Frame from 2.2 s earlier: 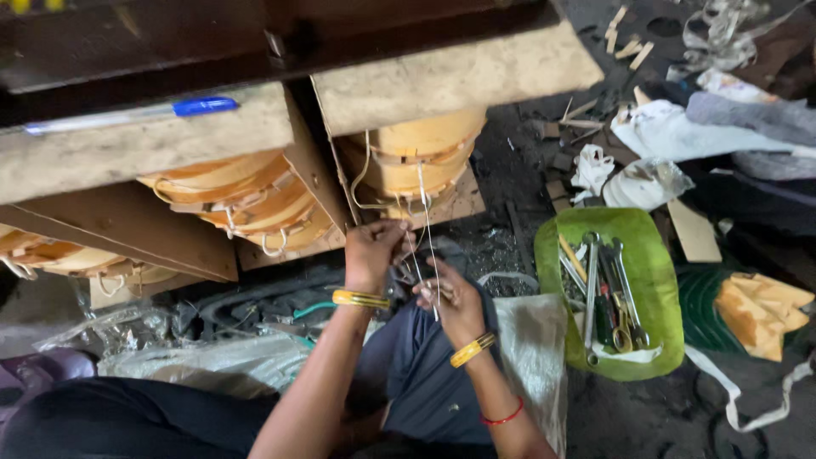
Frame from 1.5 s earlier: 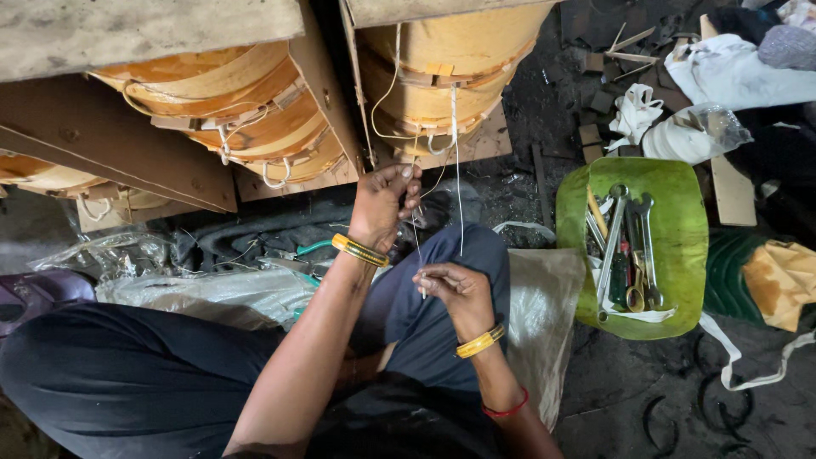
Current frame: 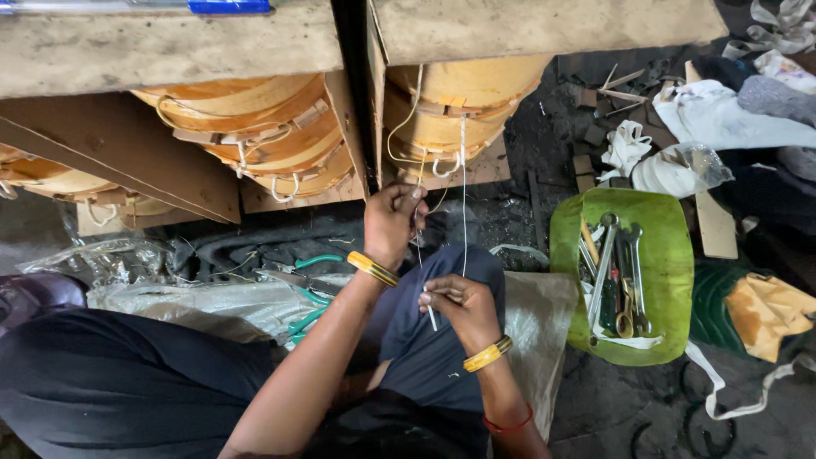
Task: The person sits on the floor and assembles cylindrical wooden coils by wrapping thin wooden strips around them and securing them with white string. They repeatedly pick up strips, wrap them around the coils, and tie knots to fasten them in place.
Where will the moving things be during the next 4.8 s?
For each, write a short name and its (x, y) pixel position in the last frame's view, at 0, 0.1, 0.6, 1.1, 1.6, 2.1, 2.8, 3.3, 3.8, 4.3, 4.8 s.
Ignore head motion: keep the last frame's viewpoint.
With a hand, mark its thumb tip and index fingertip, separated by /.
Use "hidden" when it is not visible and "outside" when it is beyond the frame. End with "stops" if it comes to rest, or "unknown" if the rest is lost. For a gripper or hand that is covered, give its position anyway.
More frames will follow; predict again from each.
thin lead wire with white sleeve: (420, 255) (418, 254) (416, 245) (408, 251) (410, 251) (409, 253) (419, 237) (426, 227) (425, 231) (424, 230) (429, 220)
left hand: (418, 191)/(423, 196) (418, 189)/(421, 194) (412, 187)/(413, 189) (414, 267)/(417, 266) (417, 265)/(418, 264) (419, 267)/(420, 264) (412, 221)/(419, 215) (421, 194)/(431, 195) (419, 193)/(427, 201) (420, 204)/(429, 203) (417, 191)/(434, 197)
right hand: (425, 296)/(425, 289) (424, 294)/(424, 287) (418, 293)/(415, 291) (421, 298)/(417, 291) (417, 302)/(414, 294) (415, 296)/(412, 288) (428, 262)/(436, 251) (430, 208)/(445, 201) (421, 225)/(423, 219) (424, 220)/(415, 224) (428, 212)/(418, 215)

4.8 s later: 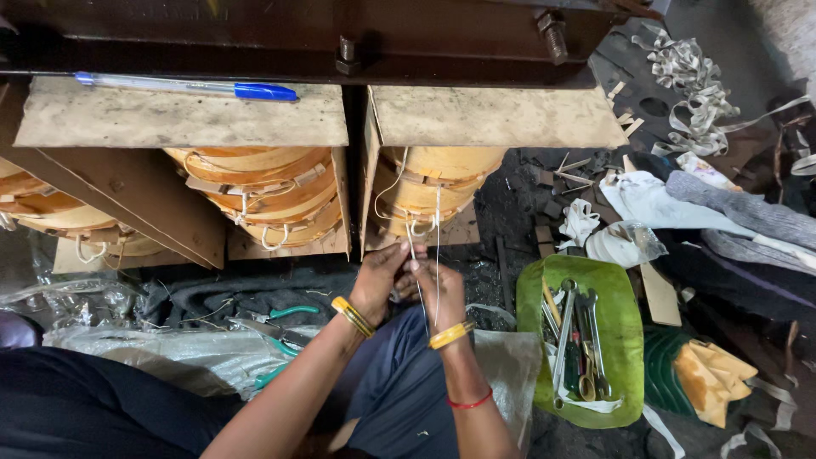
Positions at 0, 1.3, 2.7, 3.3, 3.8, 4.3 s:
thin lead wire with white sleeve: (416, 270) (411, 289) (426, 219) (447, 209) (422, 242) (419, 221)
left hand: (406, 244)/(420, 250) (439, 228)/(439, 225) (417, 220)/(419, 199) (425, 211)/(425, 198) (416, 216)/(422, 200) (412, 216)/(419, 200)
right hand: (415, 263)/(405, 266) (450, 237)/(442, 232) (433, 224)/(435, 213) (434, 216)/(433, 210) (439, 218)/(429, 218) (430, 214)/(430, 210)

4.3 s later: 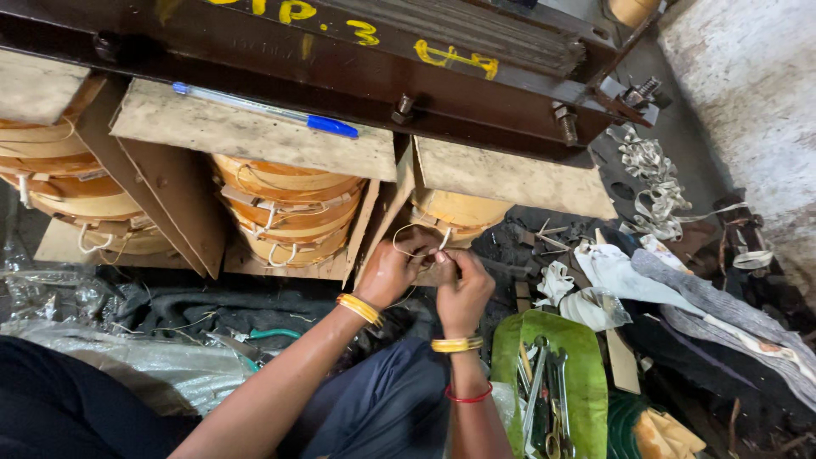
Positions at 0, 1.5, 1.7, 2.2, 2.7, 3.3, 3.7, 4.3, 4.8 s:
thin lead wire with white sleeve: (432, 259) (446, 259) (434, 258) (434, 259) (439, 265) (439, 271) (446, 262) (441, 261) (450, 260)
right hand: (444, 253)/(444, 250) (455, 267)/(463, 266) (438, 268)/(440, 257) (437, 271)/(442, 263) (438, 278)/(444, 271) (437, 276)/(443, 265) (457, 268)/(467, 264) (440, 271)/(452, 265) (458, 268)/(469, 266)

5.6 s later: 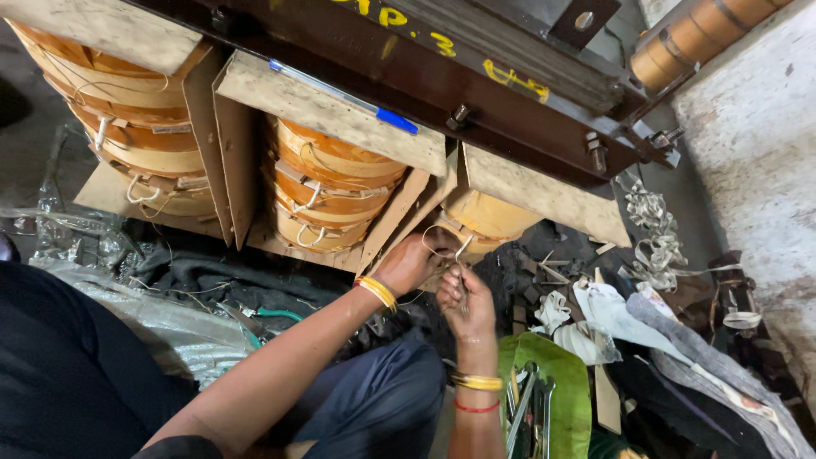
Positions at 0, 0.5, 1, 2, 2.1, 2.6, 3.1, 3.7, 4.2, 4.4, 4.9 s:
thin lead wire with white sleeve: (458, 270) (459, 275) (476, 280) (480, 268) (479, 267) hidden hidden hidden hidden hidden hidden
teal-handled wire cutters: hidden hidden hidden (454, 286) (454, 285) (427, 328) hidden hidden hidden hidden hidden
long bundle of tan paper strips: hidden hidden hidden outside outside outside outside outside (635, 454) (634, 447) (675, 425)
left hand: (450, 254)/(456, 245) (456, 257)/(464, 247) (466, 251)/(465, 237) (472, 257)/(470, 248) (472, 256)/(470, 248) (475, 261)/(466, 247) (459, 251)/(470, 242) (359, 341)/(373, 319) (344, 351)/(360, 336) (364, 346)/(382, 336) (478, 397)/(503, 338)
right hand: (468, 260)/(461, 261) (469, 263)/(464, 266) (328, 355)/(326, 350) (442, 296)/(445, 289) (442, 295)/(442, 289) (420, 319)/(414, 321) (307, 367)/(307, 358) (616, 446)/(632, 443) outside (605, 457)/outside (619, 408)/(635, 414)

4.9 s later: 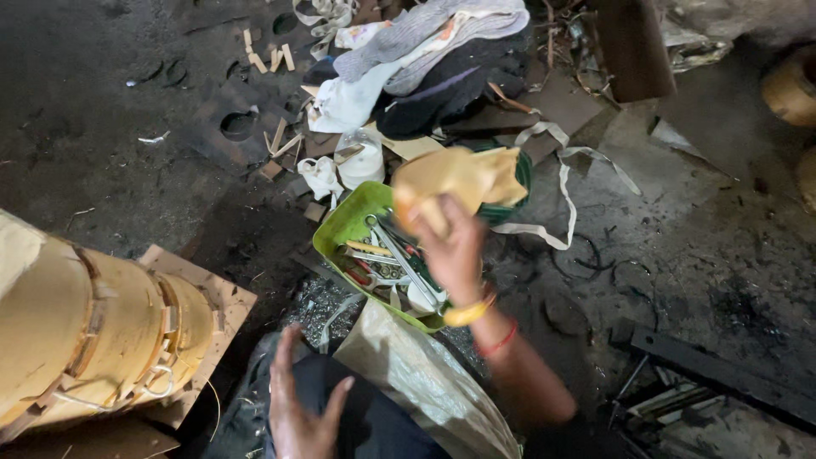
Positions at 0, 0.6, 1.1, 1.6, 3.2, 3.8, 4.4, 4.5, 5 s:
long bundle of tan paper strips: (446, 186) (372, 342) (316, 374) (291, 456) hidden (320, 339) outside outside outside
folded tan paper strip: (505, 176) (505, 176) (505, 176) (505, 176) (515, 159) (300, 449) hidden hidden hidden
left hand: (346, 381)/(284, 337) (345, 343)/(301, 320) (269, 372)/(250, 341) outside/(218, 454) (193, 437)/(54, 432) outside/(313, 388) outside outside outside
right hand: (418, 220)/(431, 205) (396, 359)/(380, 328) (379, 366)/(377, 318) (347, 415)/(322, 371) (530, 159)/(538, 155) (344, 405)/(341, 395) outside/(332, 435) outside outside

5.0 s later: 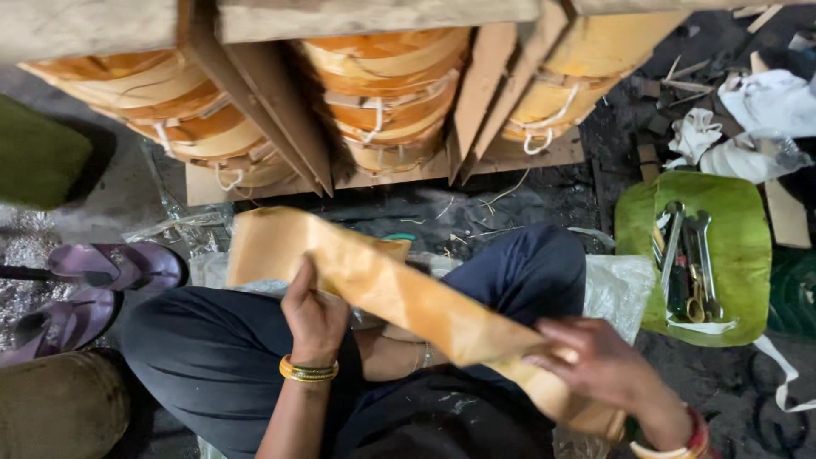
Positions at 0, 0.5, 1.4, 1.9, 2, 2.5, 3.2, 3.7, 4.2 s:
long bundle of tan paper strips: (421, 303) (482, 365) outside outside outside outside outside outside outside
small torn piece of tan paper: hidden hidden hidden hidden hidden hidden outside outside (679, 188)
left hand: (307, 257)/(323, 237) (426, 384)/(430, 339) outside outside outside unknown
right hand: (530, 361)/(534, 324) (585, 374)/(549, 339) outside outside outside unknown

